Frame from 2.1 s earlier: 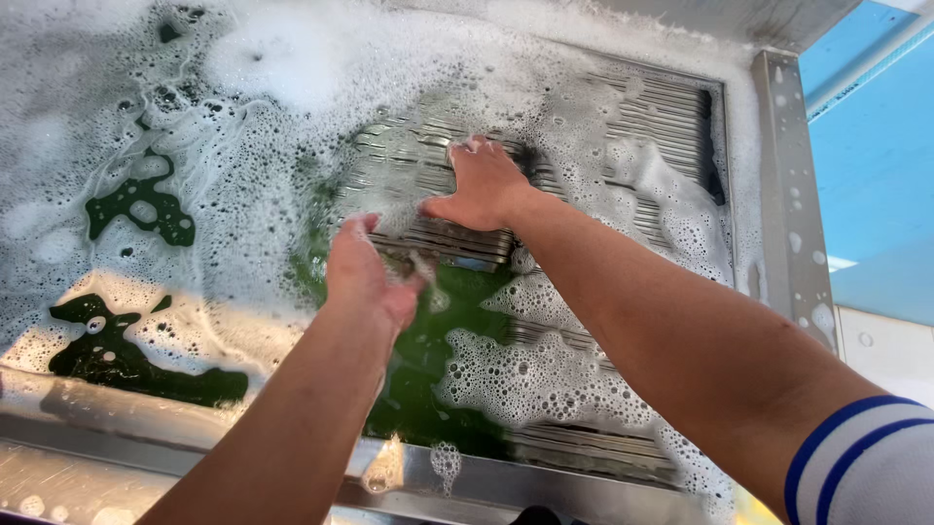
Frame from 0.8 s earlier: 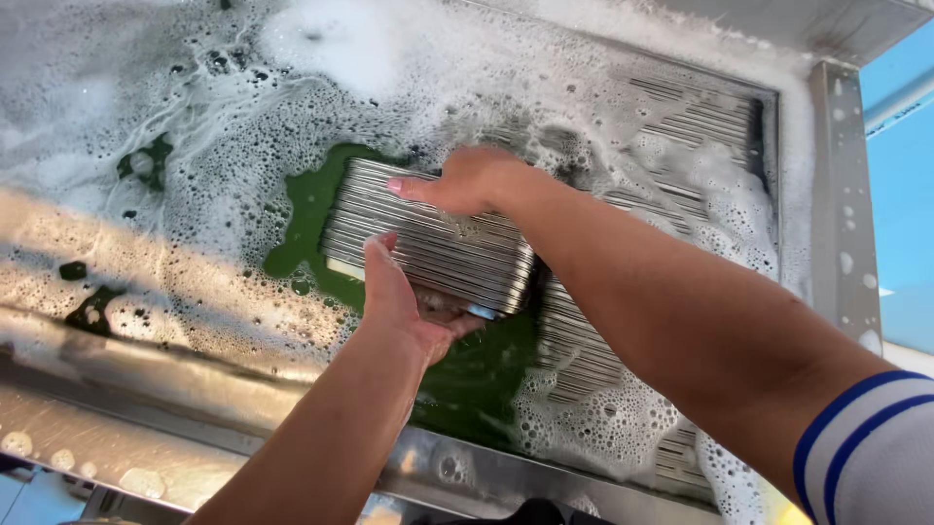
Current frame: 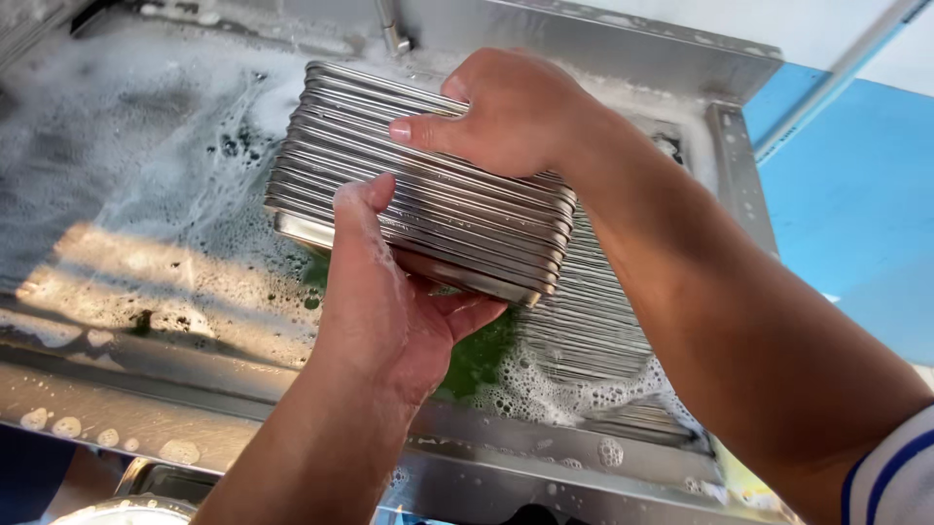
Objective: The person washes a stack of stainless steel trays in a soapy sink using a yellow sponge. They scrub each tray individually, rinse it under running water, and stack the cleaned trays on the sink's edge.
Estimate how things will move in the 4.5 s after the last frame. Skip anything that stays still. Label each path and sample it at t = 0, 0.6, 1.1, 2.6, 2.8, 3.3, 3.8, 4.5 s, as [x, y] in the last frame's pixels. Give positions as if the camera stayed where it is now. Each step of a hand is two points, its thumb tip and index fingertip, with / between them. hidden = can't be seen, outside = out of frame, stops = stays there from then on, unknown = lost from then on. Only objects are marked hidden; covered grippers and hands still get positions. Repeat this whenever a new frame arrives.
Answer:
stack of steel trays: [423, 182] [667, 354] [746, 375] outside outside outside outside outside
left hand: [371, 187]/[451, 202] [687, 496]/[583, 336] [811, 402]/[668, 247] unknown
right hand: [397, 138]/[465, 117] [734, 336]/[738, 361] [882, 374]/[787, 268] unknown

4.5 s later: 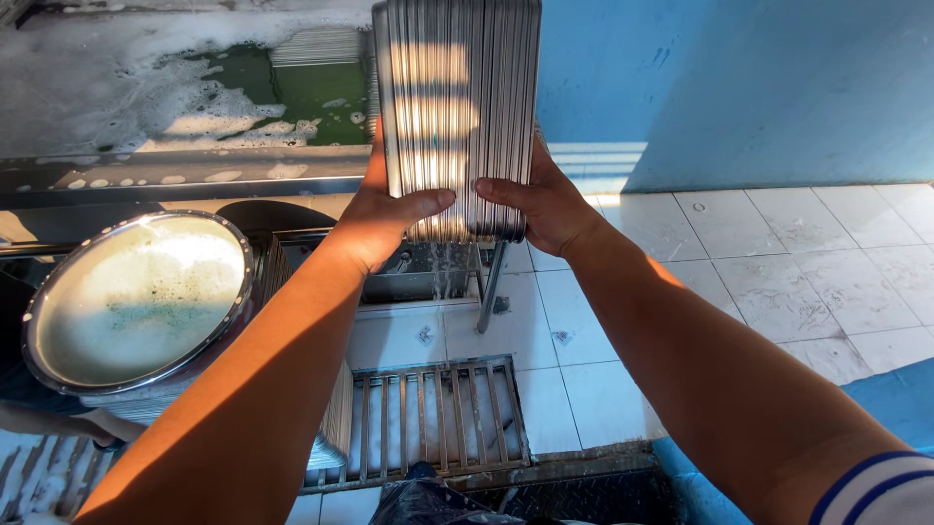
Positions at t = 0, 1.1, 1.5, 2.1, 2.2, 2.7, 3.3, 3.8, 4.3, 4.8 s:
stack of steel trays: [457, 117] [458, 129] [460, 132] [448, 74] [414, 47] [359, 38] [404, 105] [385, 74] stops
yellow sponge: hidden hidden hidden hidden hidden hidden hidden [495, 38] [348, 42] [117, 325]
left hand: [445, 198]/[409, 123] [446, 210]/[393, 117] [448, 215]/[397, 120] [409, 86]/[417, 69] [374, 29]/[434, 41] [277, 18]/[335, 56] [319, 76]/[330, 86] [295, 102]/[300, 84] [283, 74]/[287, 79] [89, 348]/[64, 347]
right hand: [481, 189]/[497, 124] [487, 196]/[493, 136] [487, 200]/[495, 138] [483, 111]/[479, 72] [457, 56]/[430, 5] [296, 67]/[328, 42] [518, 127]/[516, 140] [472, 67]/[483, 64] [365, 51]/[346, 40] [142, 275]/[106, 284]

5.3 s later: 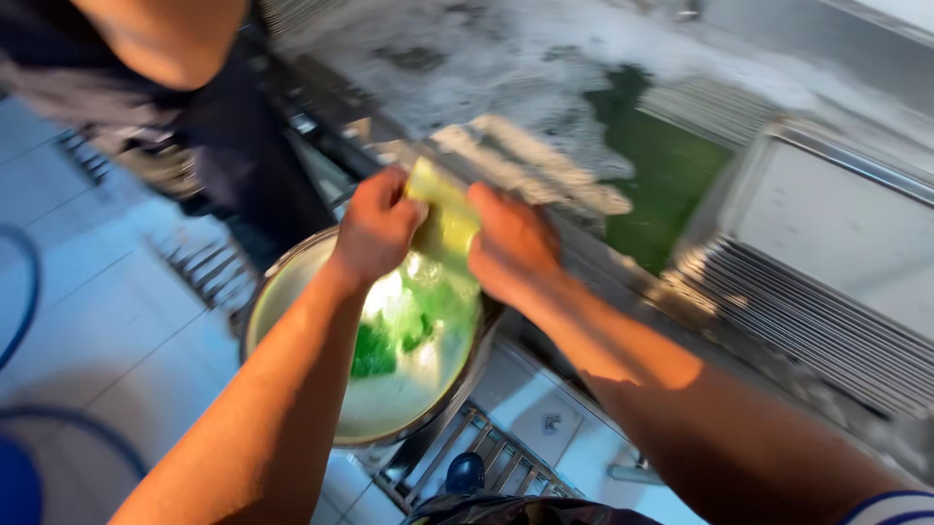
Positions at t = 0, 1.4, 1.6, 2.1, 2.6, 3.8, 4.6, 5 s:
yellow sponge: [445, 216] [795, 174] outside outside [872, 242] outside [880, 254] outside
steel tray: hidden [845, 271] [815, 260] outside outside outside stops
steel tray: hidden hidden hidden hidden hidden [811, 251] [818, 261] [833, 253]
left hand: [417, 205]/[420, 202] [802, 133]/[792, 129] [780, 145]/[777, 122] outside [898, 187]/[889, 134] [800, 150]/[801, 131] [739, 148]/[719, 142] [777, 119]/[736, 142]
right hand: [486, 235]/[480, 212] [733, 209]/[764, 190] [864, 274]/[904, 264] outside [823, 280]/[847, 232] [872, 222]/outside [876, 282]/[884, 259] outside

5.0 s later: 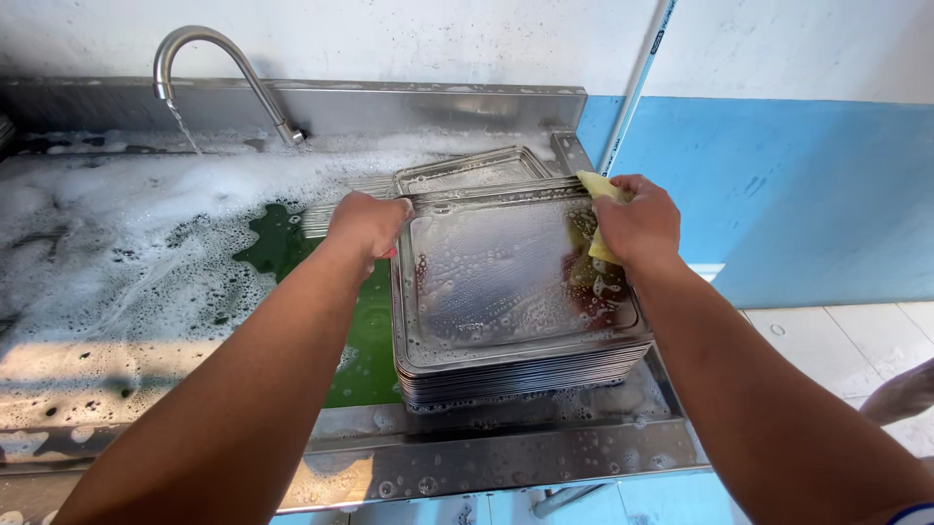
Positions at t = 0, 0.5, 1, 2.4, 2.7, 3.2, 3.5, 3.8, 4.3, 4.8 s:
yellow sponge: [603, 216] [611, 224] [590, 219] [551, 236] [582, 214] [460, 274] [563, 240] [440, 276] [451, 284] [639, 209]
steel tray: [518, 274] [528, 279] [513, 274] [519, 257] [509, 251] [575, 182] [511, 149] [479, 158] stops
steel tray: hidden hidden hidden hidden hidden hidden [499, 286] [514, 275] [528, 273] [511, 265]
left hand: [406, 206]/[394, 234] [430, 248]/[396, 258] [502, 222]/[457, 219] [503, 230]/[480, 209] [461, 191]/[424, 193] [533, 128]/[469, 112] [450, 183]/[439, 147] [429, 210]/[426, 203] [451, 205]/[427, 200] [485, 345]/[501, 295]
right hand: [582, 203]/[598, 184] [605, 204]/[624, 188] [593, 204]/[599, 180] [546, 260]/[539, 227] [573, 236]/[581, 203] [487, 317]/[471, 291] [553, 260]/[561, 229] [444, 319]/[454, 264] [478, 312]/[464, 270] [631, 225]/[637, 216]

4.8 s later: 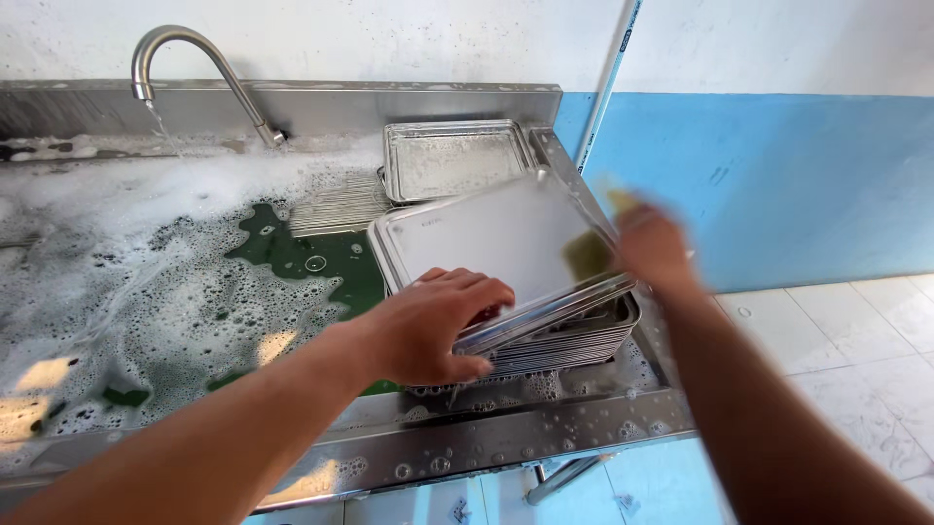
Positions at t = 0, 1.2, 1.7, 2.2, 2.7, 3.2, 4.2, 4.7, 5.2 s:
yellow sponge: [620, 201] [533, 244] [475, 244] [635, 164] [538, 192] [556, 256] [588, 238] [595, 212] [641, 212]
steel tray: [504, 255] [558, 149] stops
steel tray: hidden [510, 274] [510, 276] [503, 252] [520, 272] [475, 121] [499, 144] stops
steel tray: hidden hidden hidden hidden hidden [492, 282] [517, 275] [495, 258] [524, 261]
left hand: [479, 336]/[492, 287] [464, 240]/[428, 195] [430, 216]/[408, 194] [484, 331]/[495, 285] [456, 181]/[439, 211] [444, 161]/[425, 109] [450, 261]/[404, 253] [402, 210]/[408, 221] [429, 190]/[432, 205]
right hand: [613, 217]/[618, 208] [501, 268]/[520, 231] [489, 275]/[479, 233] [646, 193]/[652, 171] [512, 207]/[517, 165] [548, 270]/[533, 239] [576, 239]/[602, 209] [595, 211]/[612, 193] [647, 214]/[643, 183]

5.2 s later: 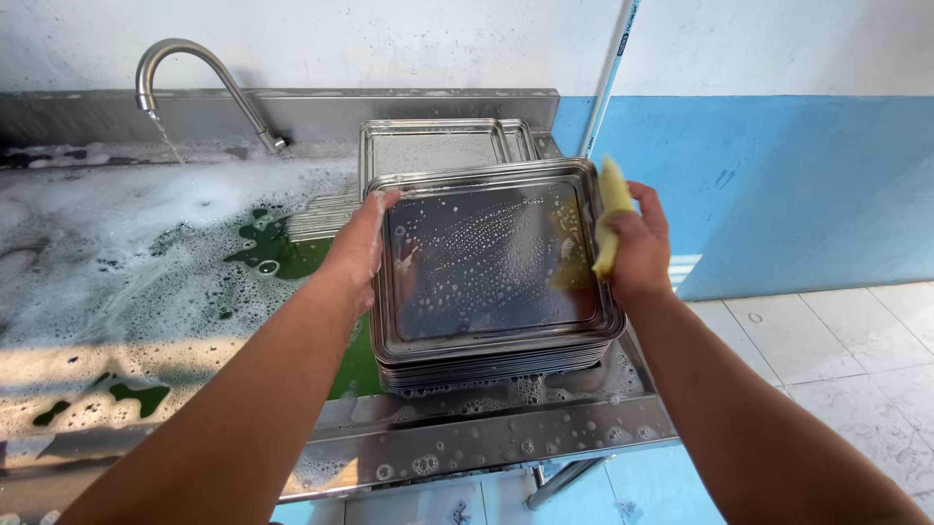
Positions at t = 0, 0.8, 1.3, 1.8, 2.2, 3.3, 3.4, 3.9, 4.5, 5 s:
yellow sponge: [610, 211] [613, 194] [517, 252] [585, 226] [558, 232] [630, 178] [561, 208] [502, 220] [427, 244] [611, 236]
steel tray: [493, 262] [487, 229] [552, 292] [542, 308] [535, 273] [489, 184] [464, 193] [454, 162] stops
steel tray: hidden hidden hidden hidden hidden [483, 294] [483, 294] [468, 285] [486, 278] [489, 272]
left hand: [396, 194]/[404, 210] [413, 189]/[340, 172] [431, 346]/[482, 314] [477, 228]/[448, 264] [438, 182]/[444, 200] [395, 223]/[366, 186] [410, 220]/[361, 195] [390, 240]/[363, 226] [381, 234]/[358, 222] [394, 233]/[385, 243]
right hand: [614, 213]/[612, 184] [599, 219]/[618, 164] [527, 273]/[526, 222] [568, 239]/[593, 200] [553, 254]/[575, 221] [603, 190]/[623, 169] [543, 224]/[585, 186] [484, 245]/[494, 209] [430, 265]/[433, 233] [606, 238]/[608, 227]

